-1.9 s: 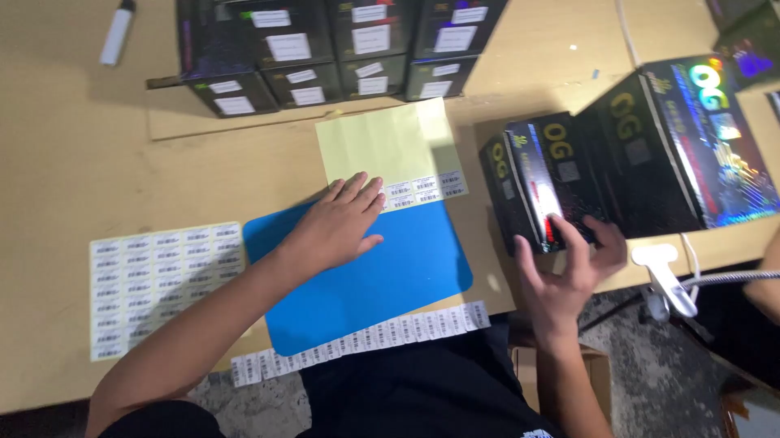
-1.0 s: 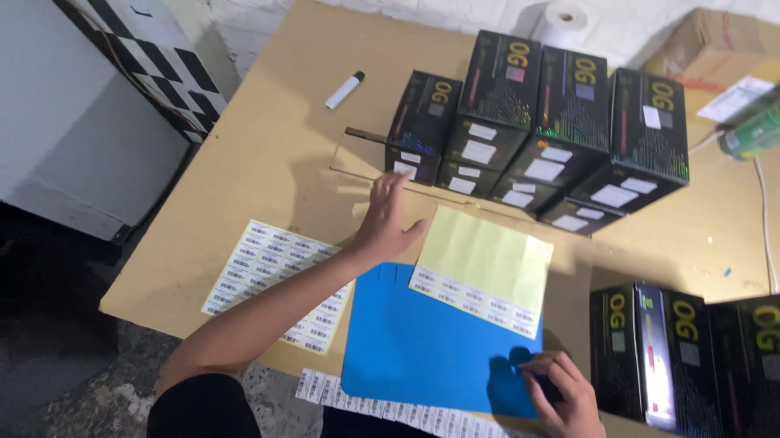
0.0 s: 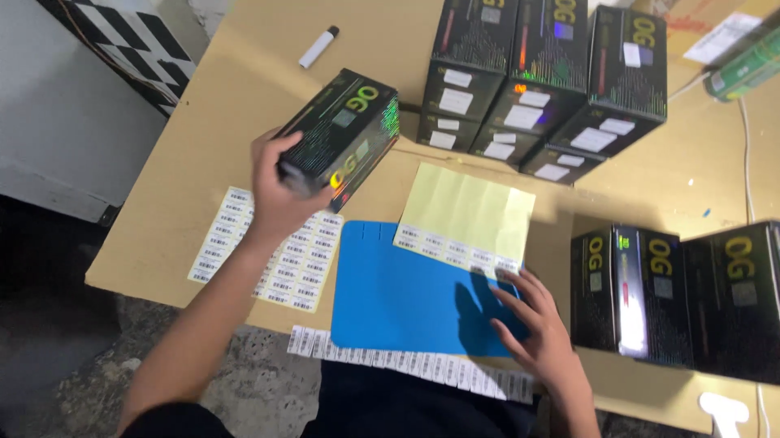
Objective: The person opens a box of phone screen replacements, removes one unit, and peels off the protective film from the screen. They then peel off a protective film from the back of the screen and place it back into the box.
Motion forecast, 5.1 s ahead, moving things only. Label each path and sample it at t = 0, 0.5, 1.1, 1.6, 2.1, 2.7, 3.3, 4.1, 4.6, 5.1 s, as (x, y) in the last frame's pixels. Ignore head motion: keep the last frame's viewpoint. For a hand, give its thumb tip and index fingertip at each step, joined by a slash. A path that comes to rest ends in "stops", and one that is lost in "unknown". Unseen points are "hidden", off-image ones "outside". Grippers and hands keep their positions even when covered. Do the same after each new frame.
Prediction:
black OG cardboard box: (339, 137) (341, 238) (338, 240) (358, 256) (353, 264) (357, 253) (340, 268) (399, 326) (408, 323) (404, 321)
yellow sheet with a few barcode labels: (466, 220) (466, 220) (466, 220) (490, 213) (434, 136) (208, 228) (234, 226) (297, 173) (339, 135) (294, 166)
full sheet of white barcode labels: (266, 249) (266, 249) (266, 249) (266, 249) (266, 249) (266, 249) (266, 249) (252, 217) (281, 165) (326, 172)
left hand: (326, 188)/(303, 140) (334, 309)/(289, 255) (332, 305)/(290, 259) (351, 317)/(318, 273) (349, 323)/(325, 285) (213, 269)/(164, 255) (287, 276)/(259, 240) (340, 222)/(317, 199) (362, 188)/(340, 165) (313, 210)/(315, 196)
right hand: (492, 322)/(491, 289) (441, 323)/(439, 278) (448, 316)/(447, 277) (468, 283)/(471, 260) (457, 221)/(467, 179) (262, 334)/(237, 286) (352, 312)/(298, 252) (439, 369)/(387, 284) (436, 369)/(396, 280) (428, 369)/(394, 278)

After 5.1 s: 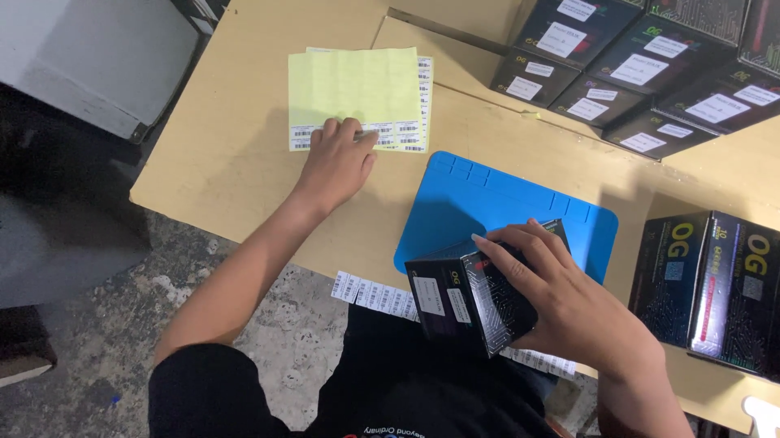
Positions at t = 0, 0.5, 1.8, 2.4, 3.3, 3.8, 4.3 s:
black OG cardboard box: (480, 287) (482, 285) (476, 283) (460, 268) (527, 220) (569, 260) (539, 279)
yellow sheet with a few barcode labels: (353, 100) (392, 85) (418, 88) (410, 86) stops
full sheet of white barcode labels: (388, 112) (342, 90) hidden hidden hidden hidden hidden
left hand: (369, 153)/(372, 138) (378, 128)/(396, 125) (379, 111)/(367, 84) (379, 127)/(384, 86) (512, 303)/(446, 258) (518, 353)/(520, 313) (490, 303)/(491, 274)
right hand: (489, 337)/(477, 240) (481, 339)/(466, 244) (473, 340)/(455, 243) (463, 320)/(436, 228) (559, 287)/(577, 207) (624, 305)/(610, 206) (571, 251)/(540, 234)

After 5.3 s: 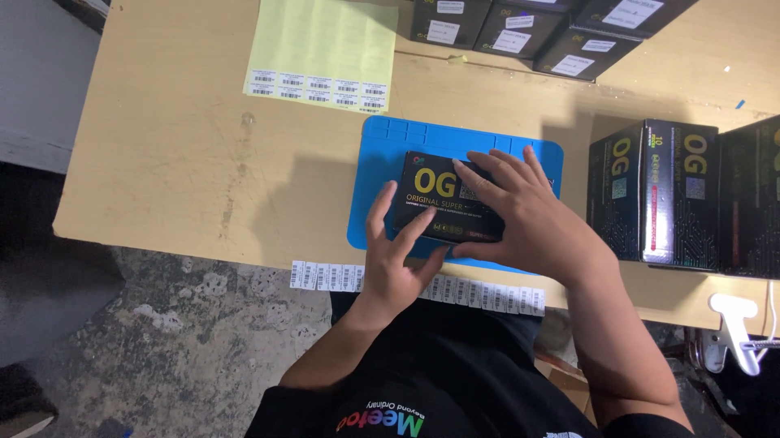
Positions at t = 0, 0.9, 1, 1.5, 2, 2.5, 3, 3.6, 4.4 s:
left hand: (444, 247)/(433, 215) (457, 268)/(457, 244) (456, 268)/(457, 244) (458, 278)/(458, 254) (458, 279)/(457, 252) (455, 281)/(459, 255) (448, 278)/(453, 253) (448, 279)/(459, 258) (435, 276)/(455, 257)
right hand: (451, 259)/(451, 167) (473, 239)/(458, 166) (471, 238)/(458, 166) (466, 241)/(459, 163) (462, 248)/(461, 162) (453, 254)/(457, 158) (456, 248)/(458, 155) (455, 245)/(451, 160) (460, 238)/(445, 163)

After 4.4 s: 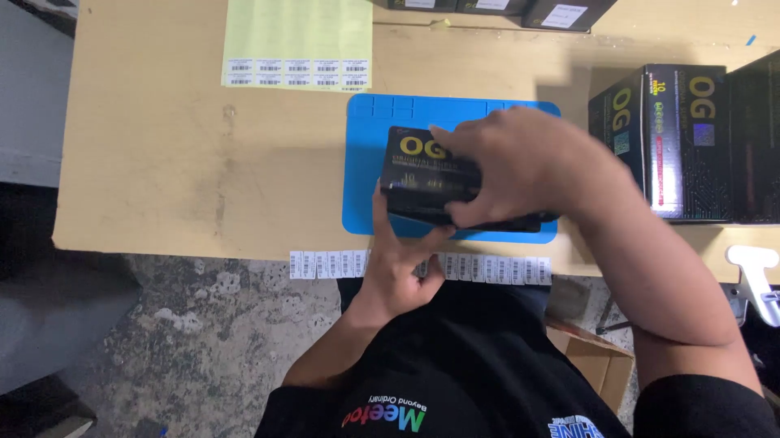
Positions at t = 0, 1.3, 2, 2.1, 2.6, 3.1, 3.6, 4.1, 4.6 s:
black OG cardboard box: (461, 178) (466, 156) stops
left hand: (433, 253)/(450, 231) (459, 162)/(448, 96) (362, 153)/(394, 72) (349, 166)/(359, 78) (375, 176)/(361, 125) (454, 267)/(463, 213) (454, 272)/(459, 220) (416, 170)/(410, 128) (449, 241)/(447, 198)
right hand: (451, 211)/(431, 135) (481, 206)/(472, 181) (562, 195)/(567, 189) (561, 198)/(566, 191) (544, 177)/(552, 173) (451, 177)/(461, 143) (440, 174)/(458, 138) stops

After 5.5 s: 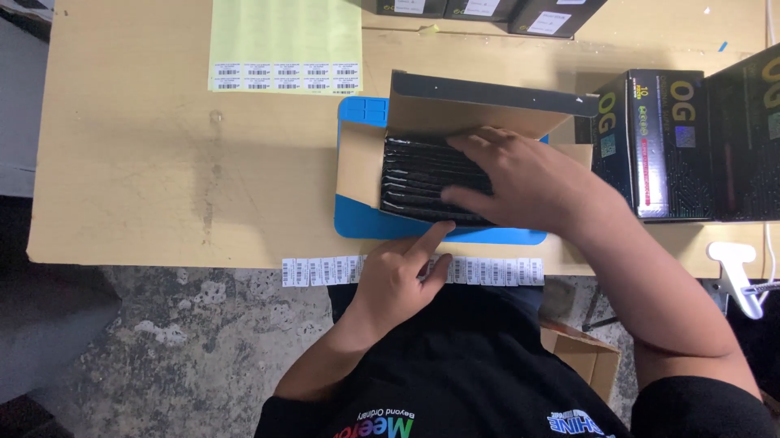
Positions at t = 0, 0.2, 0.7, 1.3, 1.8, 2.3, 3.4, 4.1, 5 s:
black OG cardboard box: (461, 161) (464, 159) (463, 158) (466, 154) (476, 161) (410, 144) (202, 157) (197, 164) (182, 167)
stack of black screen packets: (448, 180) (452, 178) (445, 177) (442, 174) (471, 165) (503, 154) (298, 141) (283, 155) (272, 155)
left hand: (445, 258)/(452, 223) (452, 261)/(455, 225) (445, 267)/(453, 228) (435, 262)/(446, 231) (431, 232)/(385, 146) (381, 202)/(333, 114) (154, 197)/(169, 147) (115, 190)/(142, 156) (90, 203)/(137, 168)
right hand: (449, 190)/(459, 146) (463, 225)/(458, 137) (449, 227)/(452, 149) (437, 222)/(445, 142) (446, 209)/(435, 138) (502, 169)/(493, 133) (267, 142)/(334, 113) (260, 146)/(290, 151) (264, 178)/(279, 138)

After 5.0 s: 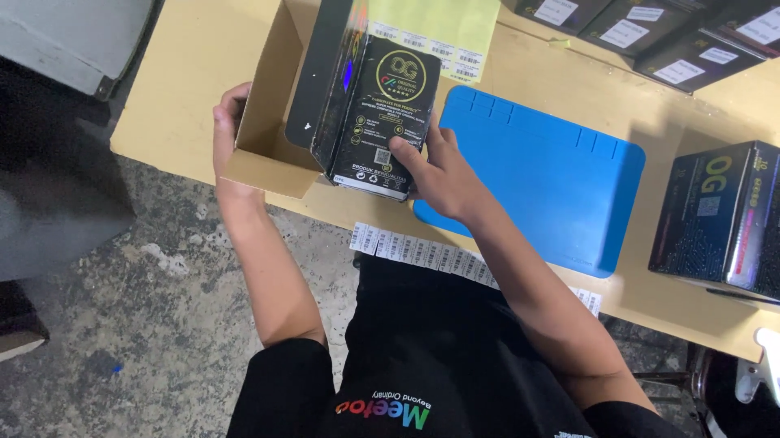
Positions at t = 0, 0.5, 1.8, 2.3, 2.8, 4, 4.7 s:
black OG cardboard box: (299, 103) (302, 71) stops
black screen packet with gold OG logo: hidden hidden (618, 247) (596, 269) (583, 279) (569, 271) (537, 233)
silver-backed phone screen: hidden hidden hidden hidden hidden (647, 294) (684, 273)
left hand: (219, 110)/(260, 91) (259, 262)/(274, 255) (557, 276)/(574, 219) (524, 288)/(553, 238) (537, 322)/(564, 251) (509, 282)/(566, 238) (493, 257)/(523, 206)
right hand: (394, 137)/(402, 104) (407, 161)/(424, 167) (568, 301)/(606, 258) (608, 319)/(694, 272) (628, 324)/(661, 286) (649, 303)/(636, 308) (736, 318)/(709, 299)

